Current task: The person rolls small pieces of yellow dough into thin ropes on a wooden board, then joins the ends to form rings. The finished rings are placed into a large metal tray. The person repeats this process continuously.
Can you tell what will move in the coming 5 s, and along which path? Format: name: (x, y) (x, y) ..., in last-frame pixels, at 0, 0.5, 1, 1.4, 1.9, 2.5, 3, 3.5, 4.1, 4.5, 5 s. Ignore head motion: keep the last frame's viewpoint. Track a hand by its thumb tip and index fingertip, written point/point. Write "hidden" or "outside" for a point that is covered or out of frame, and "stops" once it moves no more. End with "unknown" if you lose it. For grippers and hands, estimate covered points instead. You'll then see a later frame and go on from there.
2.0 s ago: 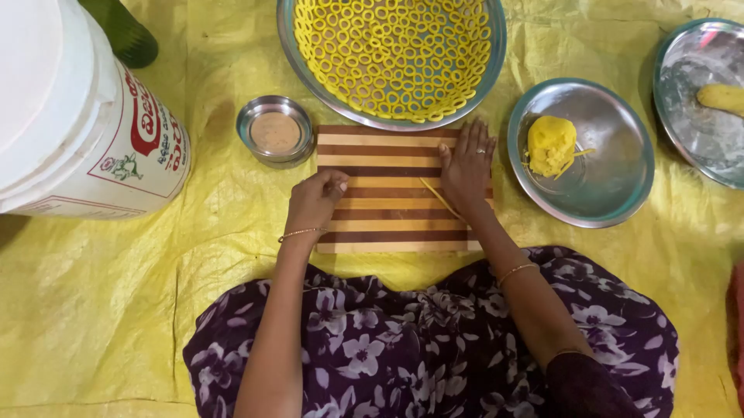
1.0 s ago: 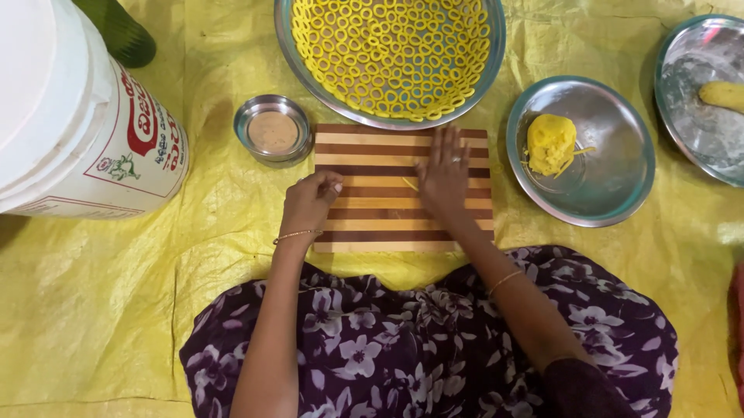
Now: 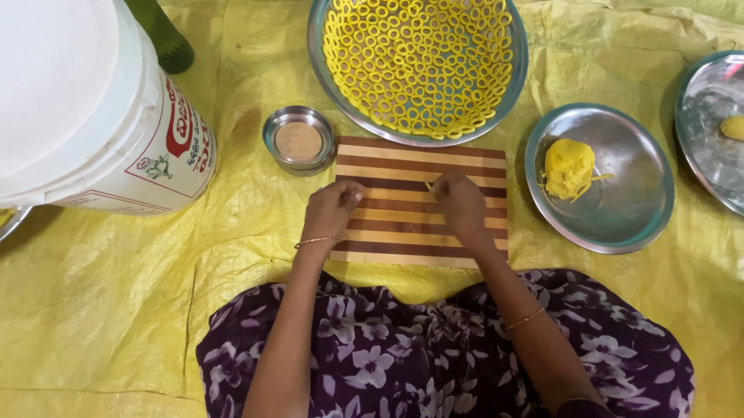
yellow dough rope (ring): (431, 189) (409, 190) (396, 208) (385, 203) (391, 187) (389, 187) (383, 195) (385, 199) (391, 200) (391, 202) (377, 190)
left hand: (358, 195)/(359, 190) (375, 199)/(386, 202) (365, 207)/(368, 204) (373, 203)/(374, 198) (373, 204)/(377, 201) (368, 192)/(370, 193) (368, 186)/(375, 183) (381, 203)/(382, 193) (385, 207)/(388, 196) (385, 208)/(385, 202) (369, 184)/(375, 190)
right hand: (436, 190)/(439, 187) (427, 172)/(417, 160) (422, 207)/(408, 190) (390, 211)/(389, 208) (403, 196)/(393, 189) (403, 200)/(395, 188) (396, 205)/(398, 182) (397, 207)/(404, 180) (400, 201)/(408, 176) (403, 202)/(409, 176) (403, 215)/(395, 204)

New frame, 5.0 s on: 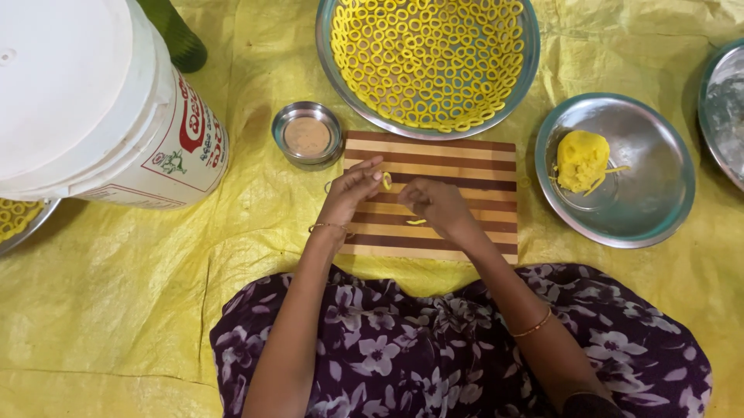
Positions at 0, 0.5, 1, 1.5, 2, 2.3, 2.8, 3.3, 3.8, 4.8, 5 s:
yellow dough rope (ring): (386, 181) (391, 186) (394, 183) (438, 116) (435, 120) (432, 120) hidden hidden hidden hidden hidden
short yellow dough strand: (416, 222) (422, 216) (422, 216) (422, 216) (422, 216) (422, 216) (426, 219) (448, 208) stops
thin yellow dough scrap: (617, 170) (617, 170) (617, 170) (617, 170) (617, 170) (617, 170) (617, 170) (617, 170) (617, 170) (626, 157) (626, 153)
small thin stick: hidden hidden hidden hidden hidden hidden hidden (344, 175) (327, 179) stops
left hand: (377, 176)/(384, 182) (381, 182)/(384, 178) (386, 183)/(385, 177) (371, 173)/(370, 166) (372, 171)/(370, 165) (371, 171)/(369, 165) (368, 176)/(367, 168) (363, 176)/(360, 168) (342, 176)/(339, 168) stops
right hand: (412, 207)/(404, 196) (402, 191)/(399, 176) (403, 188)/(401, 175) (443, 120)/(437, 117) (441, 133)/(430, 125) (439, 135)/(431, 127) (441, 215)/(440, 208) (539, 200)/(535, 190) (586, 178)/(607, 158) (626, 163)/(627, 154) (613, 161)/(615, 143)

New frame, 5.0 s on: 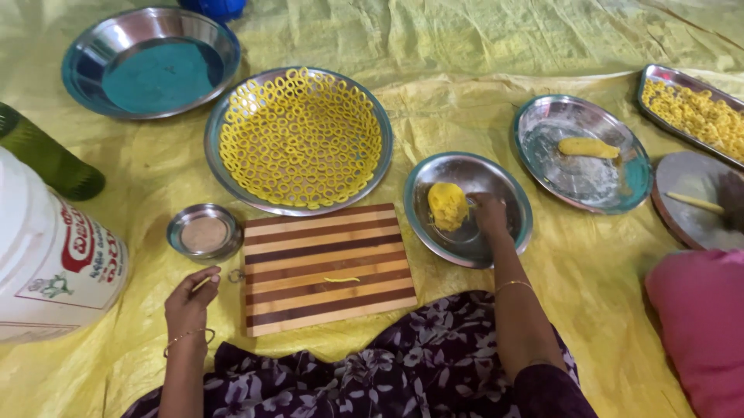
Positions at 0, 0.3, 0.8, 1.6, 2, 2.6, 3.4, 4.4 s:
short yellow dough strand: (342, 280) (342, 280) (342, 280) (335, 284) (328, 289) (361, 279) hidden hidden
thin yellow dough scrap: (473, 202) (473, 209) (405, 227) (335, 283) (326, 289) hidden hidden hidden
small thin stick: (201, 284) (202, 281) (196, 271) (194, 270) (194, 272) hidden hidden hidden
left hand: (218, 278)/(216, 270) (217, 275)/(216, 268) (212, 265)/(212, 257) (212, 263)/(213, 256) (216, 263)/(217, 256) (262, 304)/(249, 264) (254, 309)/(256, 271) (258, 297)/(257, 267)
right hand: (474, 208)/(470, 193) (475, 209)/(474, 206) (417, 213)/(412, 209) (356, 276)/(343, 267) (342, 291)/(338, 277) (370, 238)/(380, 224) (307, 292)/(320, 255) (351, 246)/(367, 219)

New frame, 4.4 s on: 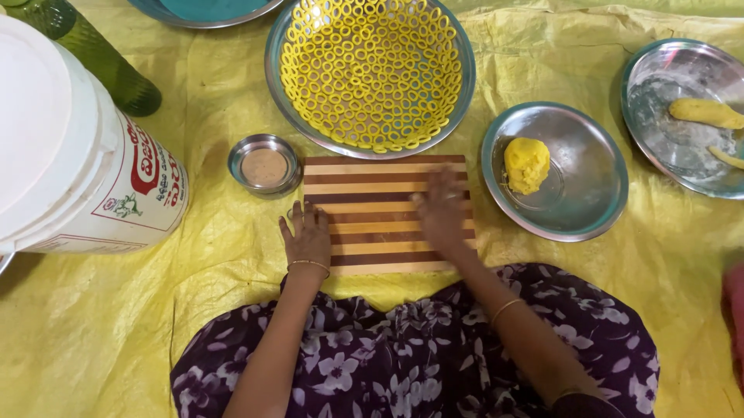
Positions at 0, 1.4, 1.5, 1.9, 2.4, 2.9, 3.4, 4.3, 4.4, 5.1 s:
short yellow dough strand: hidden hidden hidden (422, 204) (417, 201) (404, 242) (417, 200) (391, 232) (387, 217) (389, 213)
right hand: (415, 198)/(434, 171) (372, 225)/(390, 192) (355, 236)/(371, 201) (430, 184)/(456, 159) (427, 187)/(446, 163) (356, 241)/(374, 209) (421, 189)/(448, 162) (352, 242)/(374, 210) (372, 224)/(395, 195) (375, 221)/(399, 192)

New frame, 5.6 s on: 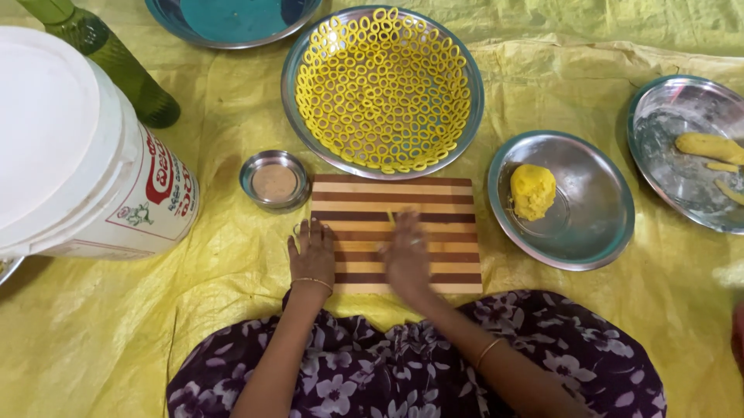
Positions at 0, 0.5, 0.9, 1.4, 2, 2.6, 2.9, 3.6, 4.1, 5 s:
short yellow dough strand: (398, 226) (430, 219) (406, 243) (409, 228) (432, 225) (401, 227) (413, 226) (416, 226) (416, 225) (405, 223)
right hand: (380, 240)/(405, 212) (441, 201)/(466, 180) (373, 251)/(398, 222) (400, 229)/(426, 203) (442, 197)/(468, 177) (401, 224)/(425, 200) (424, 206)/(447, 181) (437, 196)/(455, 180) (434, 240)/(438, 235) (402, 187)/(434, 171)

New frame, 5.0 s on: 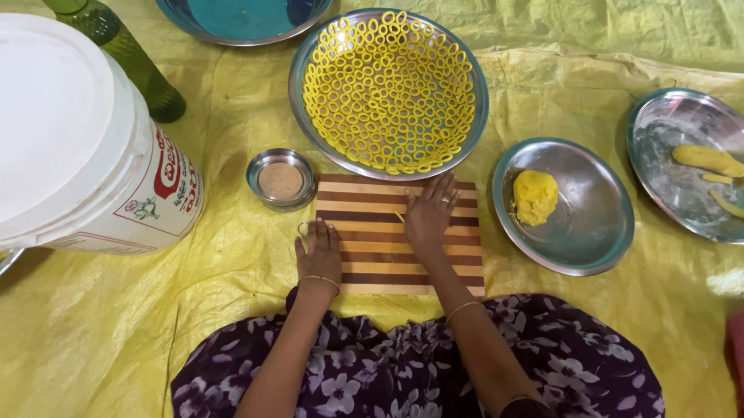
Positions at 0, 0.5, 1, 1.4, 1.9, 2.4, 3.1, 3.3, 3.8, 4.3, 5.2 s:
short yellow dough strand: (409, 225) (413, 223) (394, 229) (413, 220) (421, 226) (416, 232) (421, 228) (400, 237) (418, 224) (429, 239) (433, 220)
right hand: (407, 189)/(439, 174) (419, 179)/(449, 168) (373, 208)/(400, 187) (421, 183)/(448, 170) (422, 181)/(448, 167) (417, 223)/(434, 196) (425, 215)/(443, 189) (389, 247)/(403, 215) (407, 221)/(431, 191) (388, 229)/(415, 199) (422, 209)/(450, 184)

